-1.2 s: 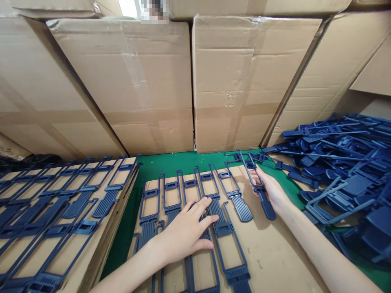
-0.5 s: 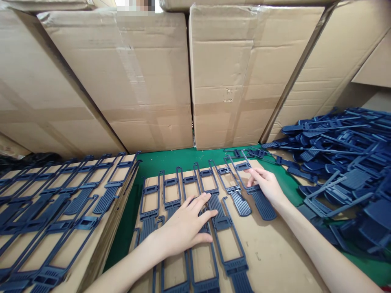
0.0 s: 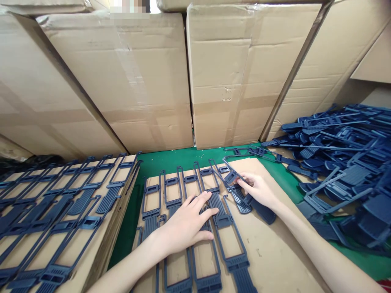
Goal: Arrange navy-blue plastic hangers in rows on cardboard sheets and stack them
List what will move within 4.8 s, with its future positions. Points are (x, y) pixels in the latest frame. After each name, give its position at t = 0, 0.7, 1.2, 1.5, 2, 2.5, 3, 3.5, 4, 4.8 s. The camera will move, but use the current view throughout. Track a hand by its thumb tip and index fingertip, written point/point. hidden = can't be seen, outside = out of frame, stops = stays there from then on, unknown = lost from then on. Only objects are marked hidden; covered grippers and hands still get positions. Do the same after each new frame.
navy-blue plastic hanger: (247, 195) (246, 197) (259, 196) (286, 241) (273, 250) (269, 251) stops
right hand: (237, 181)/(234, 182) (237, 184)/(233, 186) (251, 178)/(248, 184) (273, 211)/(267, 210) (264, 219)/(269, 235) (262, 221)/(259, 218) (267, 222)/(264, 219) unknown

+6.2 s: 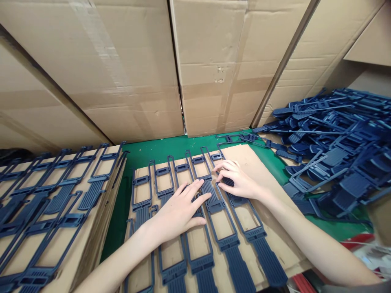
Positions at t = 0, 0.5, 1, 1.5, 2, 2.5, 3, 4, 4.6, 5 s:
navy-blue plastic hanger: (239, 138) (239, 138) (239, 138) (239, 138) (239, 138) (241, 139) (242, 139) (243, 139) (242, 130) (256, 122)
left hand: (206, 223)/(210, 196) (200, 212)/(203, 194) (199, 211)/(204, 201) (199, 213)/(204, 202) (199, 217)/(207, 200) (225, 221)/(230, 189) (240, 193)/(233, 168) stops
right hand: (221, 183)/(221, 184) (222, 183)/(219, 184) (219, 188)/(214, 187) (214, 202)/(207, 201) (215, 197)/(209, 198) (227, 143)/(224, 142) (232, 143)/(228, 142) (234, 143)/(227, 142) (240, 129)/(235, 125) (268, 115)/(276, 110)

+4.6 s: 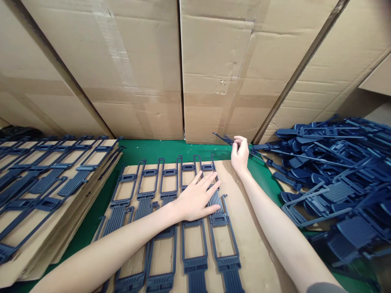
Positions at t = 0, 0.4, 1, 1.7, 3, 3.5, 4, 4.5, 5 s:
navy-blue plastic hanger: (238, 145) (250, 140) (235, 186) (236, 186) (231, 182) stops
right hand: (237, 144)/(234, 139) (263, 134)/(272, 130) (232, 166)/(235, 162) (235, 166)/(238, 161) (234, 170)/(232, 169) (234, 172)/(233, 172) stops

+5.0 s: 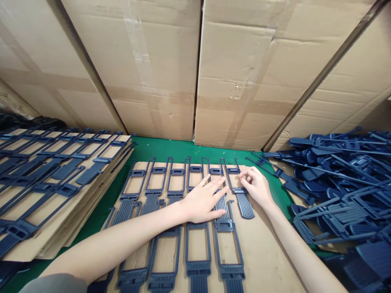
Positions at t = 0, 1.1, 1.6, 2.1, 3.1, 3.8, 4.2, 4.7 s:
navy-blue plastic hanger: (279, 173) (279, 173) (279, 173) (279, 173) (274, 169) (289, 252) (300, 283) (278, 266)

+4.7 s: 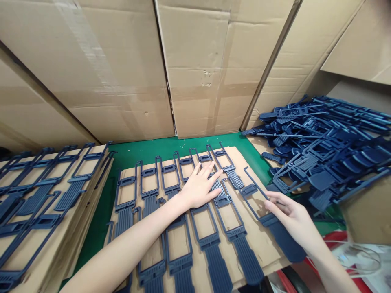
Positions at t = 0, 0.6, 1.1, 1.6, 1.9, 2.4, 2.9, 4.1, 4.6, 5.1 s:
navy-blue plastic hanger: (269, 218) (260, 218) (257, 220) (256, 219) (257, 220) (276, 213) (267, 216) (258, 219) (255, 221) (255, 220)
right hand: (265, 202)/(263, 195) (260, 201)/(258, 198) (258, 203)/(255, 201) (257, 200)/(253, 198) (256, 199)/(254, 193) (267, 197)/(264, 193) (253, 203)/(247, 198) (254, 206)/(247, 204) (257, 206)/(245, 205) (257, 198)/(249, 195)

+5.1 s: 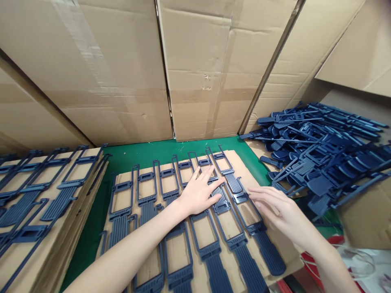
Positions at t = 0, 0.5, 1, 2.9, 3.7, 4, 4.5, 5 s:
bunch of navy-blue plastic hangers: hidden hidden (328, 118) hidden (336, 108) (330, 112) (216, 128) (181, 142)
right hand: (259, 203)/(250, 200) (305, 147)/(308, 138) (279, 144)/(278, 123) unknown

